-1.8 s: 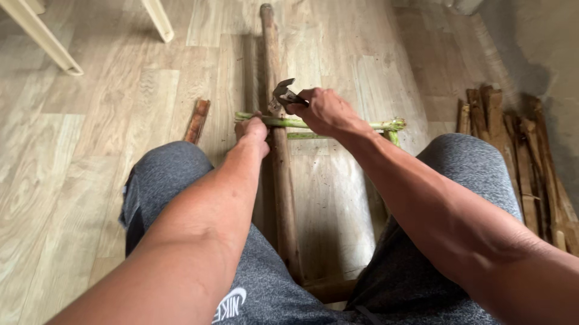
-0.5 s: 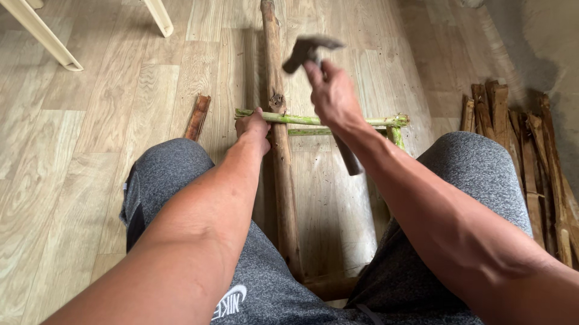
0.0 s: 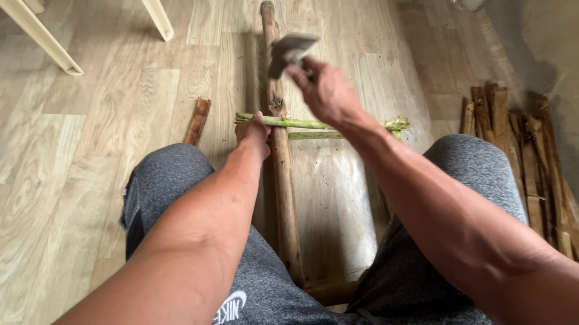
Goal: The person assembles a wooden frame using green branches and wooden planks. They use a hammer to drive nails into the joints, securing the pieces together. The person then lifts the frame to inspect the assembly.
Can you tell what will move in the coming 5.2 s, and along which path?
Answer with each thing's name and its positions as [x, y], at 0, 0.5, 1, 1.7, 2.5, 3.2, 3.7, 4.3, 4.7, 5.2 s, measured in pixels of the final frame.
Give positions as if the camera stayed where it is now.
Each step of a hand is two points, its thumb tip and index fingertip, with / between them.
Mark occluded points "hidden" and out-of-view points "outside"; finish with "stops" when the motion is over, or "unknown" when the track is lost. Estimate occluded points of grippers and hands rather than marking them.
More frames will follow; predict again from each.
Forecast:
claw hammer: [303, 69] [287, 121] [289, 117] [307, 72] [303, 93] [321, 84] [307, 90] [311, 112] [308, 118] [307, 115]
wooden frame with knotted pole and green branches: [312, 125] [330, 127] [330, 125] [316, 124] [308, 124] [310, 126] [304, 125] [307, 126] [336, 128] [343, 129]
right hand: [292, 70]/[299, 74] [283, 127]/[287, 107] [284, 121]/[293, 108] [301, 72]/[303, 83] [298, 95]/[306, 107] [314, 91]/[313, 88] [306, 89]/[310, 91] [297, 112]/[307, 114] [298, 114]/[307, 110] [302, 115]/[311, 115]

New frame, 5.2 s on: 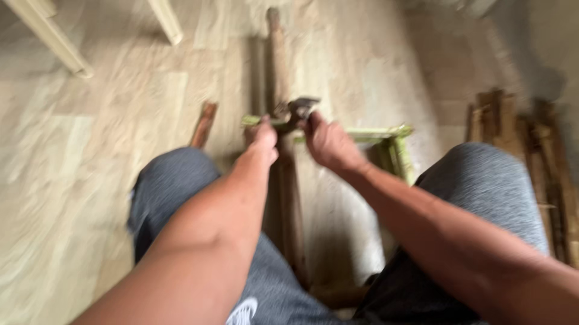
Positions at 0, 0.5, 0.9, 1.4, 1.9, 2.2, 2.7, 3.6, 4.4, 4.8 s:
claw hammer: [308, 119] [335, 162] [344, 192] [354, 202] [356, 205] [357, 206] [359, 209] [359, 209] [364, 199] [413, 157]
wooden frame with knotted pole and green branches: [344, 133] [339, 134] [326, 128] [327, 123] [325, 124] [329, 125] stops
small metal nail: hidden hidden hidden hidden hidden hidden hidden [395, 151] [400, 115] [396, 118]
left hand: [264, 113]/[259, 122] [266, 116]/[269, 125] [276, 120]/[251, 131] [274, 117]/[260, 131] [285, 136]/[264, 132] [288, 137]/[273, 129] [354, 168]/[351, 163] [382, 157]/[397, 150] [398, 115]/[397, 113] [396, 118]/[395, 116]
right hand: [303, 119]/[312, 119] [318, 134]/[318, 144] [321, 177]/[328, 183] [332, 184]/[340, 193] [336, 192]/[356, 189] [348, 181]/[364, 184] [429, 191]/[425, 190] [391, 153]/[395, 157] [352, 202]/[362, 198] [401, 169]/[400, 170]

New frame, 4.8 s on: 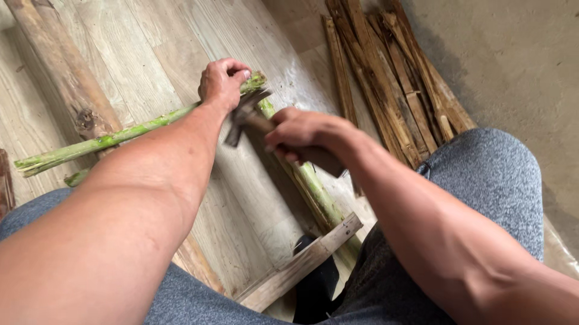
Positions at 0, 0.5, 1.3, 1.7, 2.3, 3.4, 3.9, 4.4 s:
claw hammer: [271, 132] [285, 61] [269, 67] [269, 66] [269, 51] [285, 40] [272, 59] [281, 58]
left hand: [249, 73]/[247, 72] [251, 76]/[250, 74] [252, 76]/[248, 74] [251, 77]/[246, 76] [252, 78]/[248, 76] [253, 77]/[246, 72] [252, 80]/[248, 73] [255, 84]/[256, 78]
right hand: [269, 146]/[272, 145] [273, 64]/[282, 69] [263, 69]/[275, 73] [263, 71]/[276, 77] [267, 59]/[274, 69] [278, 43]/[283, 50] [266, 65]/[274, 66] [270, 60]/[278, 66]

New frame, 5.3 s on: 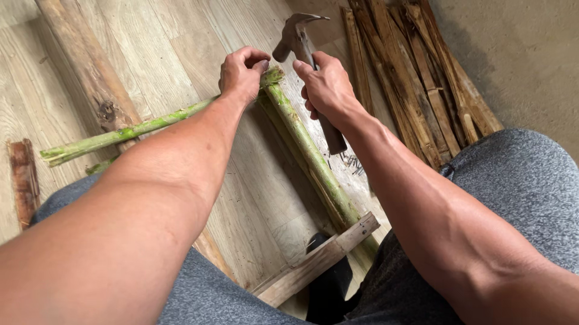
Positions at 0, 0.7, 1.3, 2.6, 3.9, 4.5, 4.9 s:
claw hammer: [309, 65] [304, 53] [297, 31] [282, 53] [295, 49] [302, 9] [303, 14]
left hand: [266, 65]/[267, 61] [270, 70]/[267, 68] [270, 71]/[267, 71] [259, 76]/[256, 57] [272, 78]/[261, 61] stops
right hand: [296, 62]/[299, 75] [292, 56]/[298, 62] [292, 47]/[297, 54] [281, 47]/[291, 52] [284, 48]/[295, 64] [297, 13]/[304, 27] [295, 21]/[302, 34]

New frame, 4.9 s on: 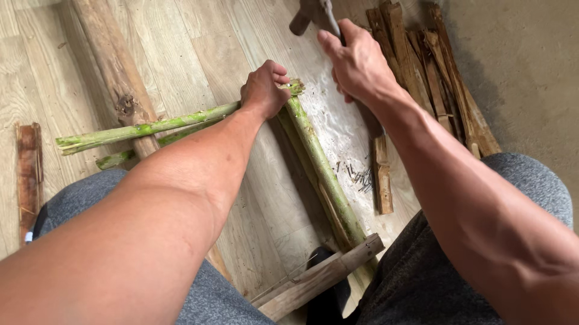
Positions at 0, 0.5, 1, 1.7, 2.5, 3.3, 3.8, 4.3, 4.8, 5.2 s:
claw hammer: [337, 38] [318, 91] [317, 93] [358, 156] [397, 279] [397, 279] [397, 279] [397, 279] hidden hidden
wooden frame with knotted pole and green branches: [193, 119] [190, 120] [187, 119] [187, 117] [210, 125] [197, 118] outside outside hidden outside
wooden frame with bamboo pole and green branches: [181, 135] [181, 135] [181, 135] [181, 135] [181, 135] [201, 124] outside [194, 116] outside outside
left hand: [285, 91]/[281, 74] [286, 88]/[281, 73] [286, 90]/[280, 76] [261, 106]/[264, 90] [161, 165]/[115, 176] [170, 195]/[161, 193] [55, 133]/[41, 112] unknown
right hand: [322, 42]/[326, 54] [314, 75]/[319, 85] [309, 88]/[319, 96] [338, 146]/[350, 132] [309, 134]/[326, 141] [302, 154]/[313, 155] [294, 73]/[311, 62] outside outside outside

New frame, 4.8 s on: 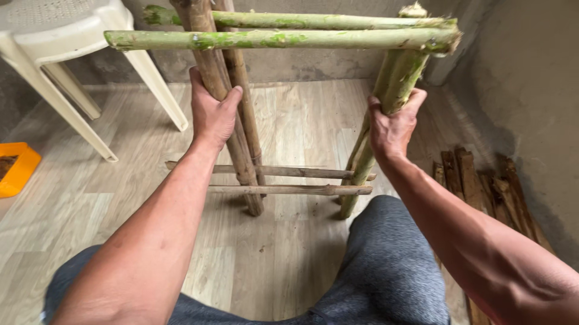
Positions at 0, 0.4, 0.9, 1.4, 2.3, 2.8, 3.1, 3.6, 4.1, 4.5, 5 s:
wooden frame with knotted pole and green branches: [294, 40] [285, 62] [276, 75] [268, 73] [270, 65] [274, 76] [272, 80] [269, 75] [266, 69] [270, 42] [268, 39]
wooden frame with bamboo pole and green branches: [299, 22] [293, 43] [302, 45] [297, 40] [299, 33] [298, 50] [307, 50] [307, 49] [303, 43] [308, 20] [301, 30]
left hand: [239, 90]/[214, 70] [228, 92]/[208, 79] [220, 97]/[226, 92] [213, 99]/[218, 92] [217, 94]/[212, 85] [216, 94]/[210, 87] [218, 99]/[163, 107] [230, 48]/[246, 61] [223, 35]/[223, 31] [246, 15]/[247, 13] [308, 34]/[288, 38]
right hand: [373, 99]/[401, 91] [364, 112]/[378, 111] [359, 116]/[366, 115] [350, 117]/[354, 111] [399, 87]/[366, 95] [371, 96]/[361, 105] [374, 99]/[366, 107] [365, 96]/[360, 102] [358, 96]/[352, 96] [356, 80]/[356, 76] [346, 90]/[344, 88]

